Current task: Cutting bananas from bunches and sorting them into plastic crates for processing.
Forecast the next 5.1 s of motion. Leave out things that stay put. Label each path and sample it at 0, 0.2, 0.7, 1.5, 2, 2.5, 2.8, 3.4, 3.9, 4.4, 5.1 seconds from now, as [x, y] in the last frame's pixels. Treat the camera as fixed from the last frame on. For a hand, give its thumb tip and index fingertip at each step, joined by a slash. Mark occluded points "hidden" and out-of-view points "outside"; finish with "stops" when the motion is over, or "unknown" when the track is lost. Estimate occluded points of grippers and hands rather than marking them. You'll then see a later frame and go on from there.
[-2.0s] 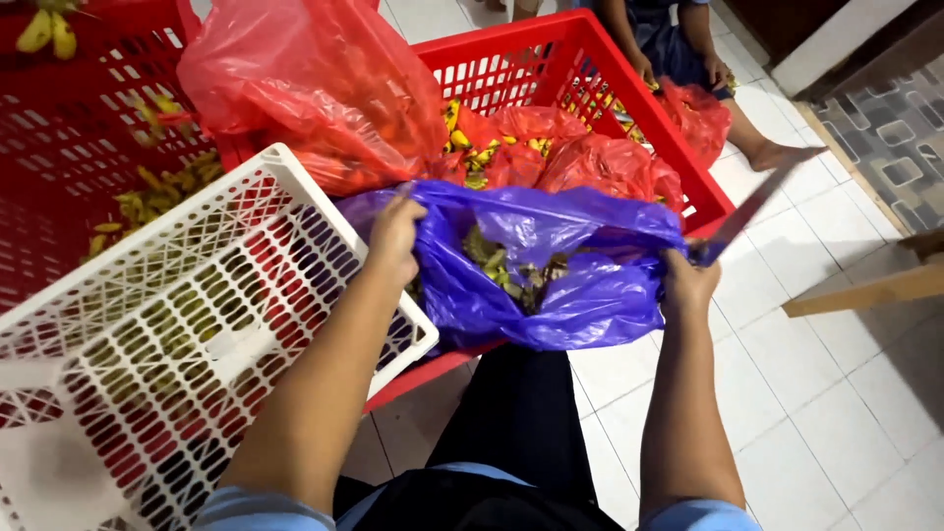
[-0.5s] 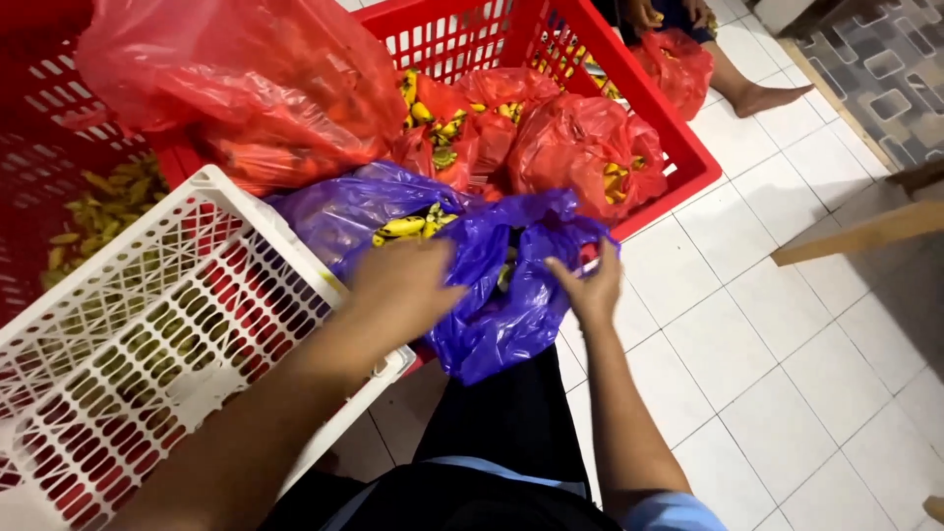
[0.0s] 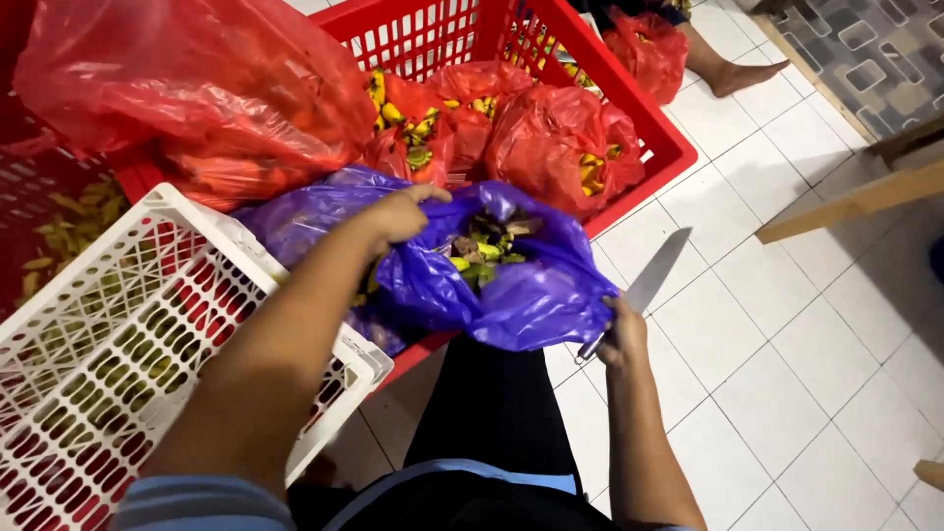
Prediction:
purple plastic bag of banana scraps: [501, 273] [516, 277] [495, 325] [478, 282] [480, 287] [478, 294] [487, 295] [482, 291] [482, 289] [475, 289] [450, 292]
kitchen knife: [640, 291] [666, 268] [630, 354] [568, 288] [529, 246] [539, 265] [526, 288] [438, 291] stops
piece of peeled yellow fruit: hidden hidden hidden hidden hidden [307, 142] [307, 142] [307, 142] [307, 142] [307, 142] [379, 111]
left hand: [427, 236]/[455, 209] [408, 228]/[438, 219] [391, 360]/[397, 296] [417, 375]/[398, 280] [418, 378]/[398, 282] [419, 382]/[399, 289] [424, 383]/[405, 296] [434, 381]/[406, 300] [438, 370]/[407, 294] [441, 370]/[406, 292] [447, 365]/[420, 291]
right hand: [606, 294]/[605, 301] [636, 292]/[624, 287] [610, 379]/[619, 379] [446, 286]/[457, 276] [507, 267]/[512, 268] [521, 279]/[523, 284] [507, 289]/[517, 289] [501, 293]/[491, 275] [792, 467]/outside [591, 372]/[472, 403] [405, 118]/[404, 97]

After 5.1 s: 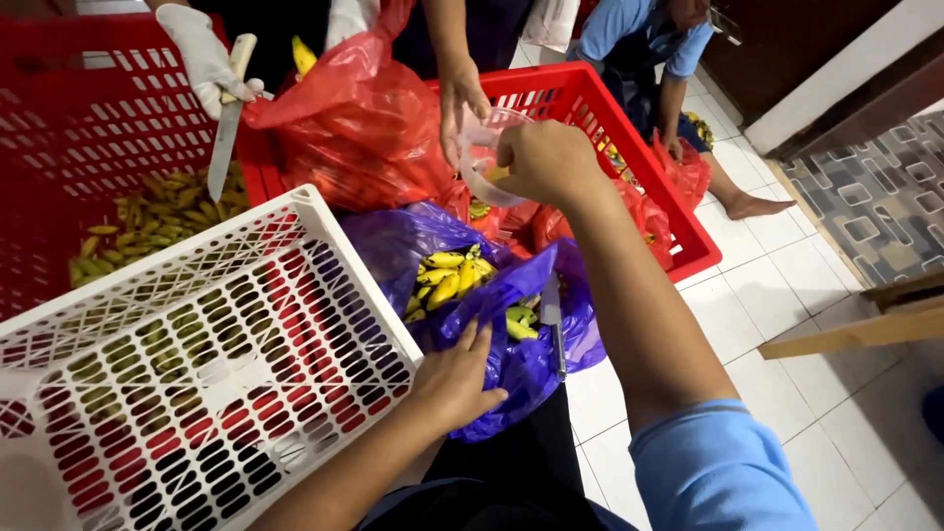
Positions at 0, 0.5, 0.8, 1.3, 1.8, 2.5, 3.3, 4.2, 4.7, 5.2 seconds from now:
purple plastic bag of banana scraps: [513, 332] [506, 334] [507, 334] [508, 339] [512, 336] [517, 335] [517, 335] [531, 336] [535, 336] [544, 334]
piece of peeled yellow fruit: [497, 174] [509, 154] [516, 143] [579, 167] [561, 242] [570, 291] [599, 354] hidden hidden hidden
right hand: [510, 183]/[511, 167] [510, 175]/[515, 160] [536, 152]/[536, 141] [596, 178]/[596, 161] [570, 259]/[561, 236] [572, 316]/[563, 291] [597, 371]/[611, 332] [687, 519]/outside unknown

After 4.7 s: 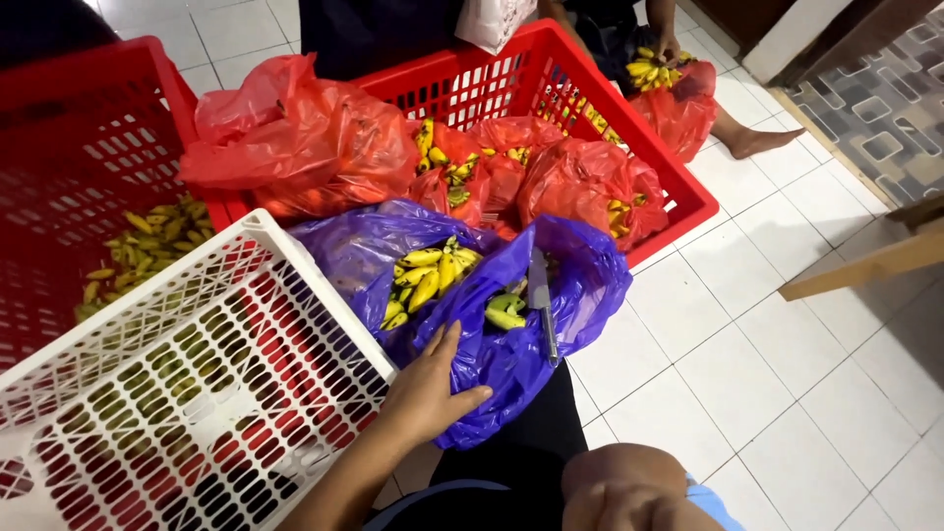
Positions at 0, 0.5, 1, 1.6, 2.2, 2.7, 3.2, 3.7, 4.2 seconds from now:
purple plastic bag of banana scraps: [516, 322] [532, 311] [534, 304] [523, 294] [517, 300] [513, 312] [522, 315] [560, 327] [535, 336]
kitchen knife: [543, 299] [543, 299] [543, 299] [543, 299] [543, 299] [543, 299] [574, 293] [608, 286] [557, 256]
left hand: [485, 390]/[451, 321] [485, 385]/[451, 320] [463, 358]/[445, 301] [433, 355]/[444, 291] [432, 359]/[425, 298] [453, 390]/[449, 313] [470, 379]/[459, 301] [479, 401]/[496, 329] [498, 415]/[519, 362]

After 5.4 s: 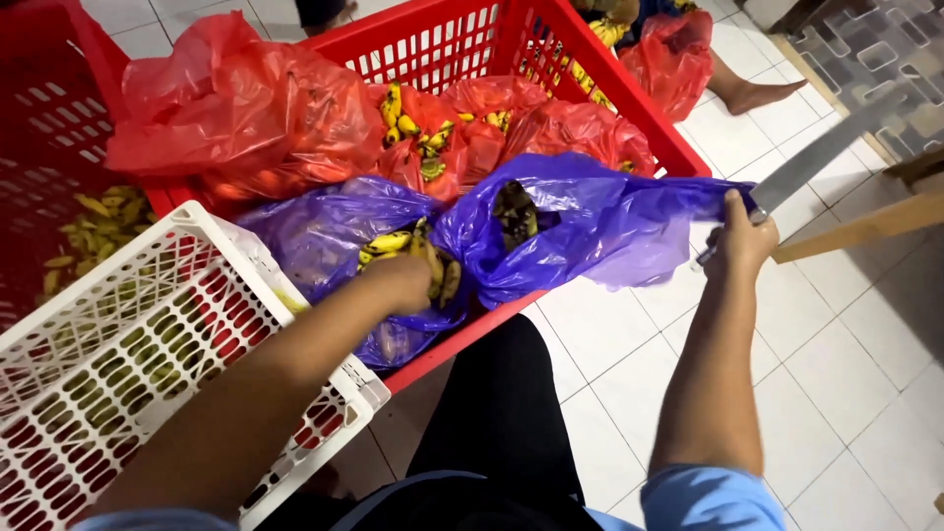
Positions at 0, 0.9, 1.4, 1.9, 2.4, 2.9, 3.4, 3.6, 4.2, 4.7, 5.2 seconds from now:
purple plastic bag of banana scraps: [568, 224] [555, 209] [602, 229] stops
purple plastic bag of yellow bananas: [354, 265] [355, 254] [344, 259] [368, 266] [382, 254] [358, 249] [365, 263] [371, 267] stops
kitchen knife: [797, 170] [614, 127] [567, 189] [517, 255] [542, 235] [496, 255] [512, 280] [520, 310] [555, 308] [561, 309] [432, 224]
bunch of yellow bananas: hidden hidden hidden hidden [306, 173] [306, 173] [306, 173] [306, 173] [407, 189] [433, 173] hidden
left hand: [426, 303]/[421, 294] [439, 324]/[436, 319] [484, 308]/[474, 307] [423, 210]/[406, 178] [368, 151]/[371, 156] [284, 106]/[290, 111] [391, 247]/[383, 241] [300, 282]/[291, 237] [429, 236]/[394, 209] [432, 221]/[418, 180] [276, 304]/[241, 225]
right hand: [735, 192]/[744, 208] [580, 202]/[584, 209] [541, 295]/[544, 281] [493, 297]/[500, 299] [495, 277]/[510, 274] [485, 278]/[504, 271] [482, 352]/[498, 341] [486, 366]/[498, 360] [514, 350]/[517, 344] [521, 347]/[525, 341] [457, 280]/[461, 251]

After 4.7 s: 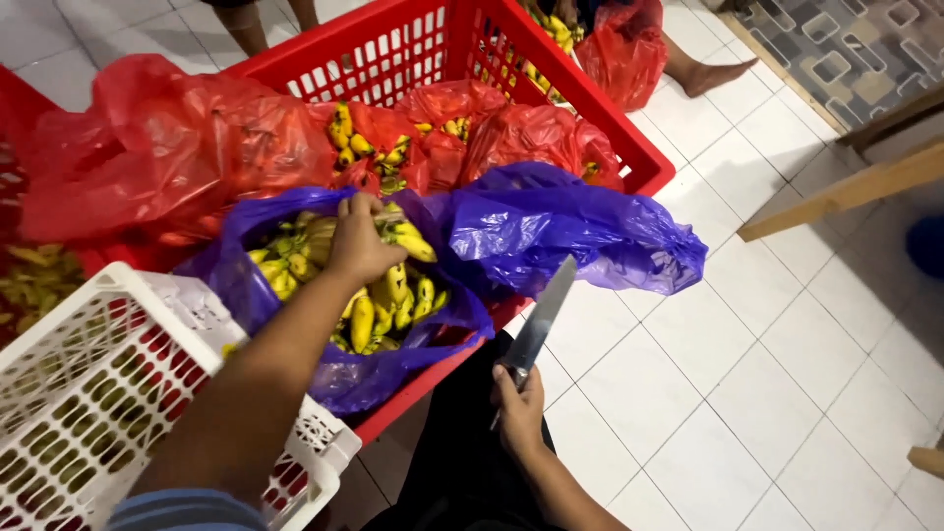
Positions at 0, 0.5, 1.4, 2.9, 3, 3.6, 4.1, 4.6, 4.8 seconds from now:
kitchen knife: [537, 332] [399, 260] [272, 417] stops
bunch of yellow bananas: [386, 236] hidden hidden hidden outside hidden hidden hidden outside
left hand: [397, 251]/[378, 211] [232, 373]/[183, 291] [109, 523]/[77, 504] outside/[95, 521] outside/[96, 515] outside outside/[65, 529] outside/[76, 515] outside/[108, 489]
right hand: [500, 371]/[503, 364] [429, 311]/[430, 279] [331, 341]/[341, 287] [389, 350]/[385, 329] [368, 348]/[367, 331] outside/[45, 505] outside/[38, 499] outside/[39, 488] outside/[57, 453]

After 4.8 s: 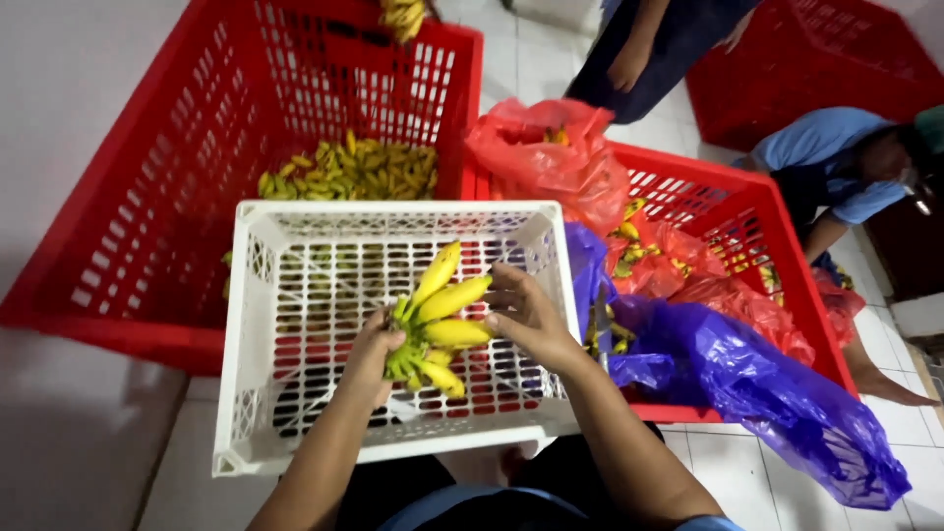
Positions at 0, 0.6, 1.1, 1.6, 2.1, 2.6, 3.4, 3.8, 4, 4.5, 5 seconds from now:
kitchen knife: [602, 327] [602, 327] [602, 327] hidden hidden hidden hidden hidden hidden [588, 344] [639, 326]
white plastic crate: [398, 332] [398, 332] [404, 310] [471, 327] [501, 317] stops
bunch of yellow bananas: [435, 322] [422, 323] [408, 303] [464, 314] [484, 333] [475, 329] [464, 310] [463, 319] [438, 330] [416, 332] [476, 317]
left hand: [399, 335]/[403, 310] [389, 336]/[397, 311] [369, 311]/[381, 306] [423, 325]/[434, 318] [446, 358]/[454, 320] [440, 349]/[441, 321] [439, 326]/[430, 304] [434, 339]/[421, 310] [403, 356]/[403, 322] [378, 346]/[382, 318] [457, 338]/[441, 310]
right hand: [483, 320]/[492, 263] [582, 257]/[591, 212] [524, 407]/[511, 395] [593, 465]/[566, 435] [533, 420]/[570, 333] [660, 336]/[685, 286] [598, 318]/[618, 304] [578, 329]/[598, 307] [569, 341]/[589, 316] [609, 347]/[604, 341] [637, 348]/[637, 340]

